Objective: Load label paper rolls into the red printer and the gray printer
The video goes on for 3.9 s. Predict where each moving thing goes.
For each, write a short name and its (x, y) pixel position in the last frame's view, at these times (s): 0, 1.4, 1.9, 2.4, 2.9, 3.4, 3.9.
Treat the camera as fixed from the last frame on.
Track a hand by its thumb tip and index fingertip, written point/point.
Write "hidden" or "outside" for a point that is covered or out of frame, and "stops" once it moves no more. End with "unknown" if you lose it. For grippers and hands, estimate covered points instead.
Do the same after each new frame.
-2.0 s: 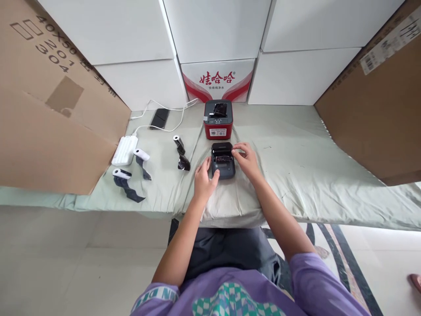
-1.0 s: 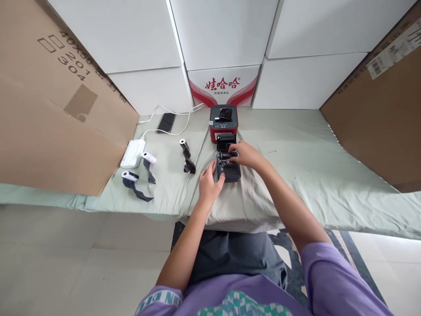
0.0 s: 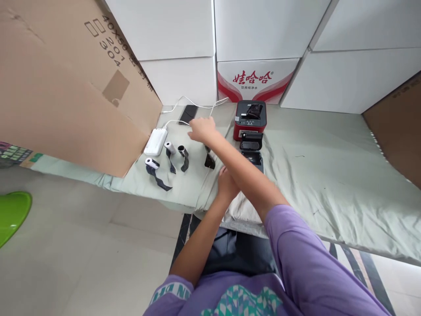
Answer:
gray portable printer: hidden (252, 165) (252, 166) (252, 167) (275, 166) (316, 169) (313, 168)
right hand: (189, 138)/(191, 135) (257, 148)/(258, 138) (255, 157)/(249, 149) (254, 163)/(250, 147) (278, 159)/(276, 150) (327, 162)/(325, 155) (248, 132)/(260, 118)

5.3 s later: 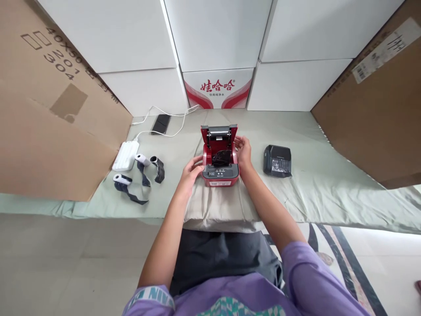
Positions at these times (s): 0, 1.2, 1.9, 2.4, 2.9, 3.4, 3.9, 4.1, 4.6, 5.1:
red printer: (220, 164) (221, 163) (221, 163) (221, 163) (220, 164) (220, 164) (220, 165) (220, 164) (220, 163) (219, 153)
white paper roll with dark tail: (143, 160) (143, 160) (143, 160) (143, 142) (222, 157) (219, 160) (220, 161) hidden hidden hidden
black paper roll with white end: (221, 157) (158, 134) (160, 141) stops
left hand: (205, 167)/(204, 157) (163, 136)/(157, 128) (148, 137)/(144, 131) (147, 151)/(141, 142) (218, 159)/(220, 151) (217, 162)/(216, 162) (199, 140)/(199, 148) (204, 151)/(207, 145) (209, 159)/(207, 145) (204, 155)/(205, 145)
right hand: (245, 135)/(236, 140) (236, 135)/(234, 140) (236, 136)/(233, 141) (236, 135)/(234, 141) (236, 136)/(233, 141) (235, 135)/(231, 140) (238, 134)/(232, 140) (235, 152)/(229, 142) (234, 157)/(228, 138) (217, 179)/(231, 142)

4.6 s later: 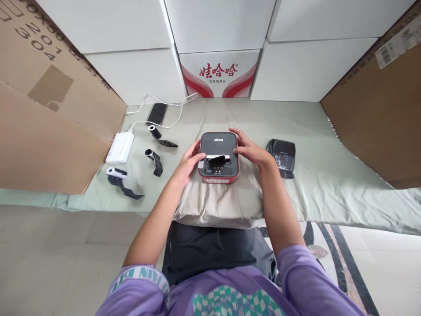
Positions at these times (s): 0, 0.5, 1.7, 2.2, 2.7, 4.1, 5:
gray portable printer: (282, 157) (282, 157) hidden (235, 162) (222, 166) stops
red printer: (218, 158) (217, 147) (218, 110) stops
left hand: (207, 153)/(205, 138) (201, 149)/(202, 138) (263, 159)/(268, 147) (226, 170)/(226, 152) (213, 174)/(211, 158) (208, 164)/(215, 159) (219, 157)/(219, 156)
right hand: (233, 151)/(228, 130) (214, 175)/(231, 135) unknown

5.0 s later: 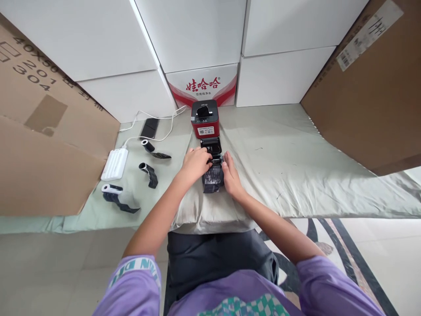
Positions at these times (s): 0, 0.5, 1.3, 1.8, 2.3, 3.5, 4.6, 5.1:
gray portable printer: (213, 171) (213, 174) (212, 169) (212, 169) (213, 170) (213, 168) (214, 171) (257, 149)
slim black paper roll: (214, 161) (213, 160) (127, 178) stops
black-and-white paper roll: (112, 189) (112, 189) (112, 189) (85, 187) (208, 161) (213, 163) hidden hidden
left hand: (210, 163)/(211, 162) (210, 163)/(209, 158) (130, 176)/(123, 175) (97, 191)/(87, 187) (209, 162)/(209, 156) (206, 149)/(206, 140) (205, 169)/(204, 164) (250, 155)/(249, 144)
right hand: (223, 162)/(225, 151) (221, 162)/(224, 152) (222, 161)/(224, 152) (223, 160)/(224, 151) (230, 156)/(229, 150) unknown

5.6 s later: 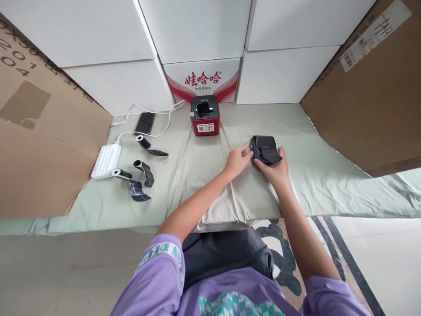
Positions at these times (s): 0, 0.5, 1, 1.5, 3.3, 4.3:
red printer: (205, 116) (205, 115) (209, 139) (212, 161) stops
slim black paper roll: (122, 174) (122, 174) (122, 174) (122, 174) (122, 174) (138, 149)
left hand: (251, 152)/(251, 143) (191, 111)/(193, 115) (193, 143)/(195, 143) (195, 167)/(195, 162) (104, 184)/(98, 175) (140, 160)/(135, 145)
right hand: (256, 159)/(274, 146) (211, 127)/(222, 112) (211, 158)/(220, 137) (214, 183)/(226, 159) stops

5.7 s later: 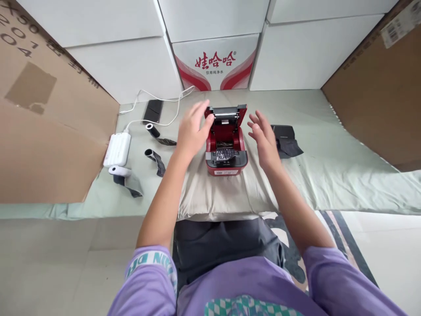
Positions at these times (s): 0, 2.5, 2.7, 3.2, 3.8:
gray portable printer: (284, 141) (237, 148) (217, 154) (217, 159) (220, 159)
red printer: (226, 149) (214, 108) stops
left hand: (214, 115)/(212, 109) (227, 162)/(229, 141) (209, 168)/(209, 150) (209, 165)/(206, 151) (206, 162)/(209, 151)

